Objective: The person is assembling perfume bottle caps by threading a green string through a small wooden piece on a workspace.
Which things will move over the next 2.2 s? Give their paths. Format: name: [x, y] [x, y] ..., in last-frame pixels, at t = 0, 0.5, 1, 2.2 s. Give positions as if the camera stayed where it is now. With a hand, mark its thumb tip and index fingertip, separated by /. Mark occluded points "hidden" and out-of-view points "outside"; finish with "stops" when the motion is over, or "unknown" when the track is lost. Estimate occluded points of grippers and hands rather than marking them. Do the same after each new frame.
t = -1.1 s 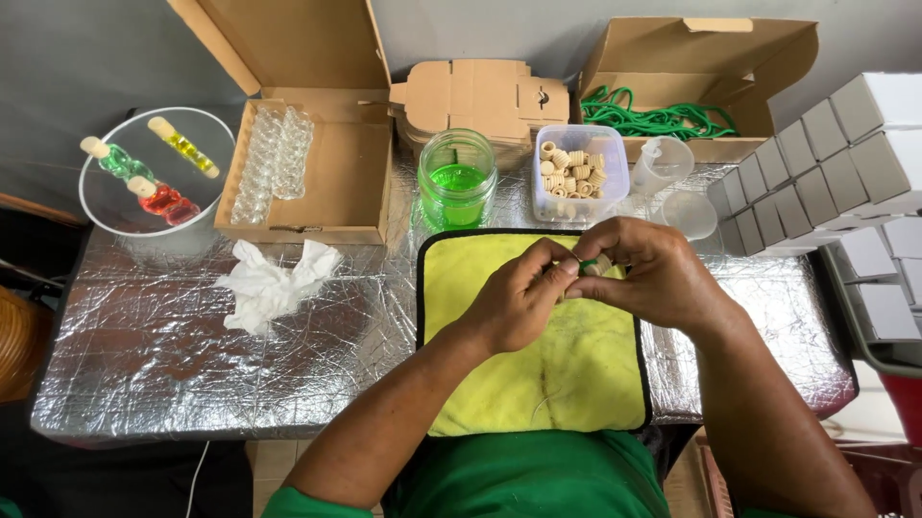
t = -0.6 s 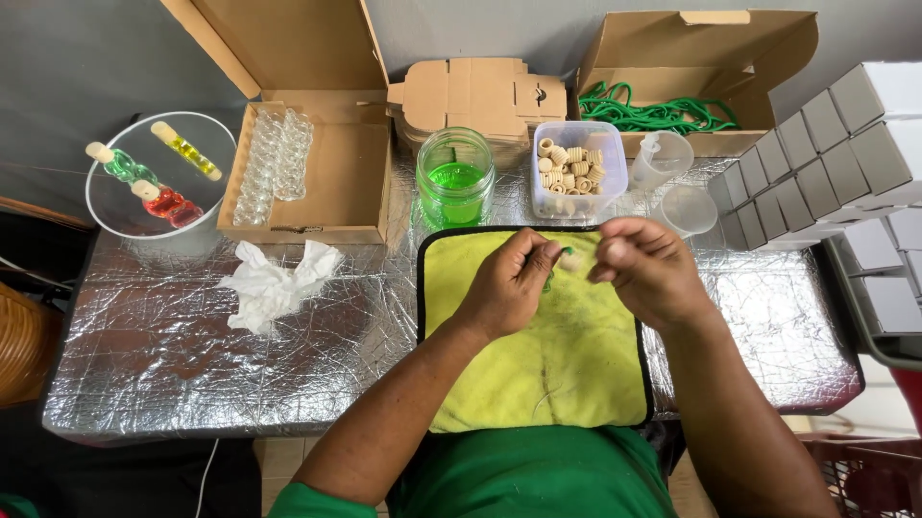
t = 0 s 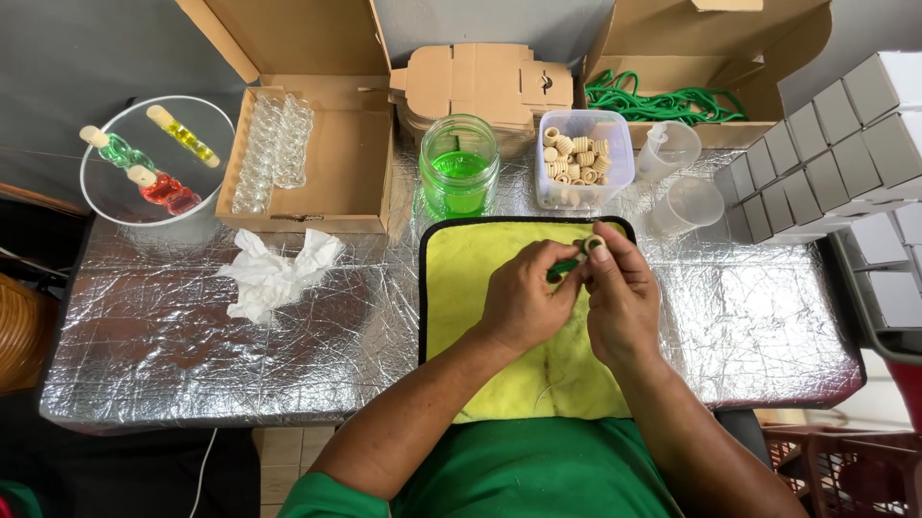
wooden cap with green string: [592, 248] [666, 236] [579, 242] [581, 242]
small glass bottle of green perfume: hidden [544, 272] [560, 259] [568, 260]
left hand: [589, 267]/[576, 252] [553, 284]/[540, 258] [569, 274]/[559, 252] [576, 269]/[567, 255]
right hand: [606, 249]/[604, 223] [658, 245]/[672, 213] [583, 255]/[583, 222] [581, 248]/[578, 225]

